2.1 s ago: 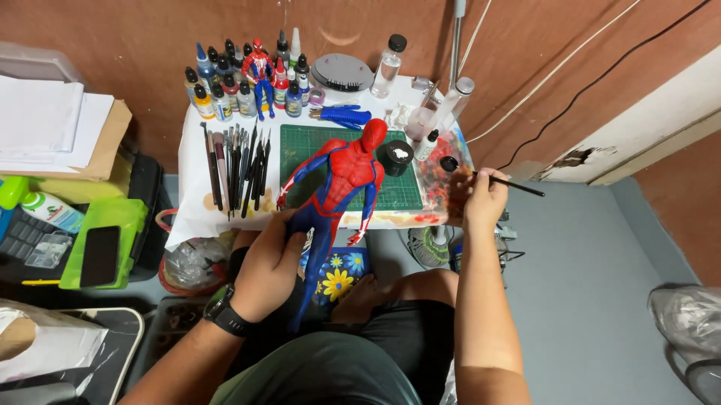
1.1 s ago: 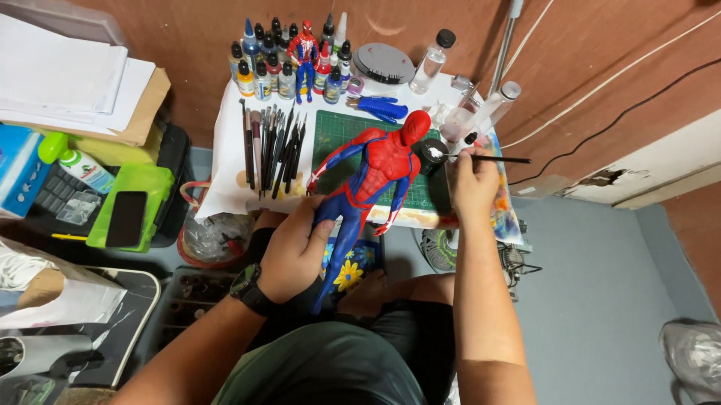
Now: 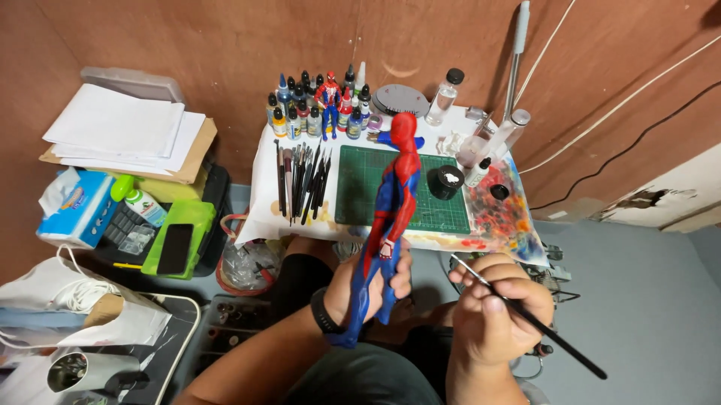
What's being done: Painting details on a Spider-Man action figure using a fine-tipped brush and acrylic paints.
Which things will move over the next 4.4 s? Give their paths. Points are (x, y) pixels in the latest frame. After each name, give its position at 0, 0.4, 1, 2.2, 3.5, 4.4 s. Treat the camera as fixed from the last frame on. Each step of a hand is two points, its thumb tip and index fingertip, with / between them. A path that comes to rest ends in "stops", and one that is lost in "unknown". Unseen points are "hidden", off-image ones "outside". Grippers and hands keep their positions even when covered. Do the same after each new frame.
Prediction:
large Spider-Man action figure: (389, 216) (434, 232) (438, 250) (443, 256) stops
black fine-tipped paintbrush: (522, 312) (530, 318) (537, 330) (533, 336) stops
left hand: (382, 248)/(408, 248) (421, 271)/(450, 282) (429, 287)/(439, 302) (433, 285)/(450, 302) stops
right hand: (490, 300)/(499, 289) (504, 307)/(500, 297) (496, 309)/(494, 303) (495, 311)/(490, 307) (491, 310)/(492, 304) (489, 309)/(491, 302)

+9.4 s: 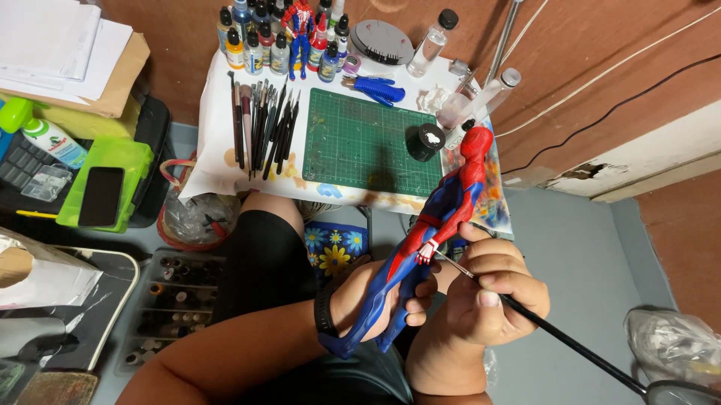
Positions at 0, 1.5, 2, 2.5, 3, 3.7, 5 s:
large Spider-Man action figure: (429, 226) (400, 194) (386, 186) (364, 175) (353, 156) (415, 221) (419, 245)
black fine-tipped paintbrush: (530, 315) (560, 271) (550, 246) (488, 146) (476, 142) (550, 277) (479, 316)
left hand: (417, 254)/(436, 275) (385, 226)/(400, 228) (360, 207)/(381, 213) (360, 226)/(357, 192) (341, 199)/(358, 184) (372, 238)/(417, 289) (378, 255)/(426, 300)
right hand: (488, 292)/(488, 284) (541, 267)/(539, 261) (537, 240)/(537, 233) (470, 142)/(466, 138) (462, 139)/(457, 137) (495, 262)/(482, 248) (449, 301)/(445, 283)

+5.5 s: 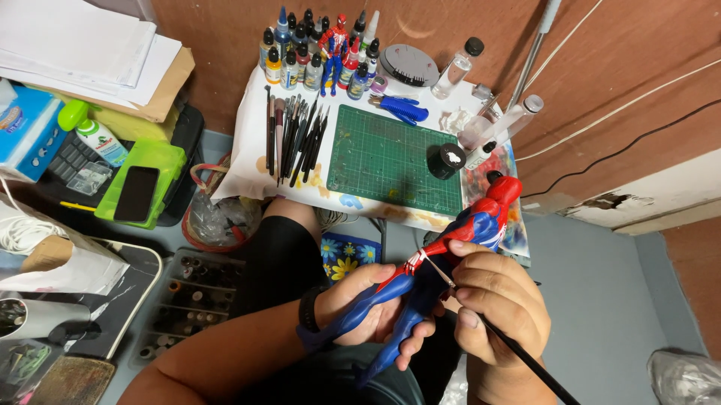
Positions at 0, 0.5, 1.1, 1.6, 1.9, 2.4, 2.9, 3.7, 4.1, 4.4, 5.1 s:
large Spider-Man action figure: (437, 261) (437, 261) (437, 261) (437, 263) (437, 263) (436, 263) (436, 264) (373, 214) (348, 201) (355, 207) (398, 249)
black fine-tipped paintbrush: (496, 331) (498, 330) (497, 329) (496, 331) (498, 330) (492, 331) (493, 329) (568, 211) (503, 171) (505, 171) (477, 271)
left hand: (397, 268)/(441, 313) (398, 267)/(440, 314) (396, 266)/(441, 313) (397, 268)/(440, 316) (397, 269)/(441, 315) (396, 269)/(441, 318) (395, 269)/(441, 317) (331, 240)/(385, 262) (308, 238)/(369, 247) (315, 245)/(374, 258) (351, 270)/(403, 314)
right hand: (468, 314)/(463, 298) (468, 310)/(464, 294) (468, 312)/(463, 297) (468, 315)/(465, 300) (472, 314)/(469, 303) (466, 316)/(462, 302) (469, 313)/(465, 301) (545, 195)/(544, 192) (480, 166)/(478, 165) (484, 166)/(483, 164) (431, 258)/(436, 250)

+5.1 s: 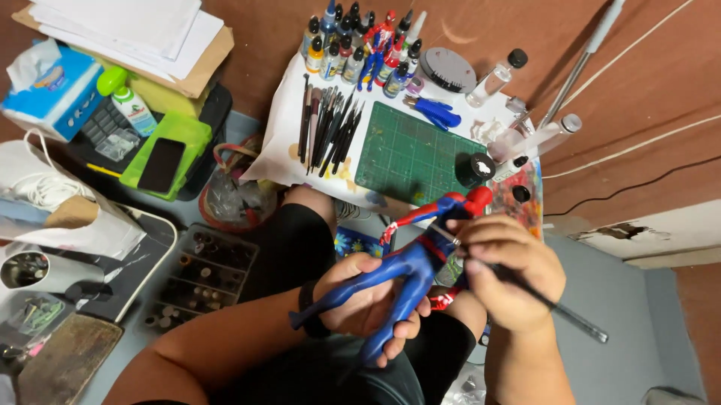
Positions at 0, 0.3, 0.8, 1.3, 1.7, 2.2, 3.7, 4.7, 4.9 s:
large Spider-Man action figure: (428, 250) (425, 261) (427, 263) (427, 264) (427, 264) (426, 265) (425, 265) (390, 223) (383, 218)
black fine-tipped paintbrush: (516, 281) (485, 299) (489, 302) (484, 304) (482, 305) (481, 306) (479, 306) (564, 219) (542, 190)
left hand: (378, 265)/(426, 315) (382, 272)/(428, 328) (387, 275)/(431, 331) (390, 275)/(431, 330) (389, 276)/(431, 330) (389, 278)/(430, 331) (388, 277)/(429, 330) (357, 266)/(404, 272) (362, 272)/(403, 262)
right hand: (468, 262)/(474, 255) (446, 280)/(449, 271) (445, 276)/(451, 274) (440, 280)/(443, 272) (439, 282)/(442, 273) (439, 282)/(441, 274) (438, 281)/(441, 272) (536, 195)/(542, 194) (517, 177)/(517, 179)

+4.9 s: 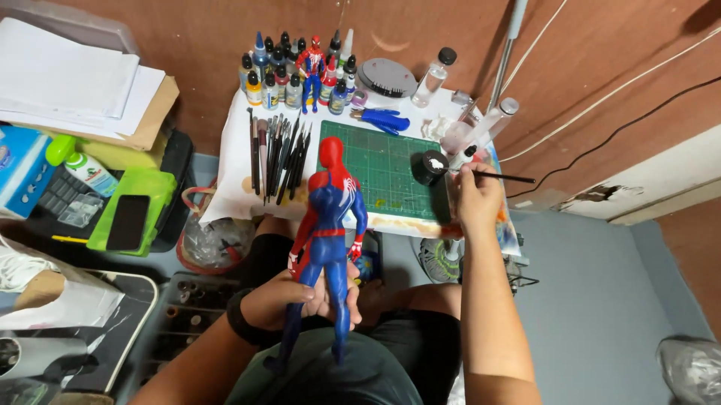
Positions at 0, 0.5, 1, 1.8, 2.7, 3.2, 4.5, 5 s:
large Spider-Man action figure: (328, 235) (331, 233) (352, 225) (418, 219) (424, 230) stops
black fine-tipped paintbrush: (491, 174) (480, 169) (519, 184) (507, 320) (488, 320) stops
left hand: (313, 292)/(358, 273) (324, 296)/(361, 263) (345, 283)/(376, 257) (430, 282)/(435, 270) (434, 291)/(446, 250) stops
right hand: (466, 167)/(467, 169) (461, 164)/(460, 164) (488, 171)/(490, 169) (481, 323)/(476, 302) (454, 305)/(451, 295) (450, 304)/(448, 293) stops

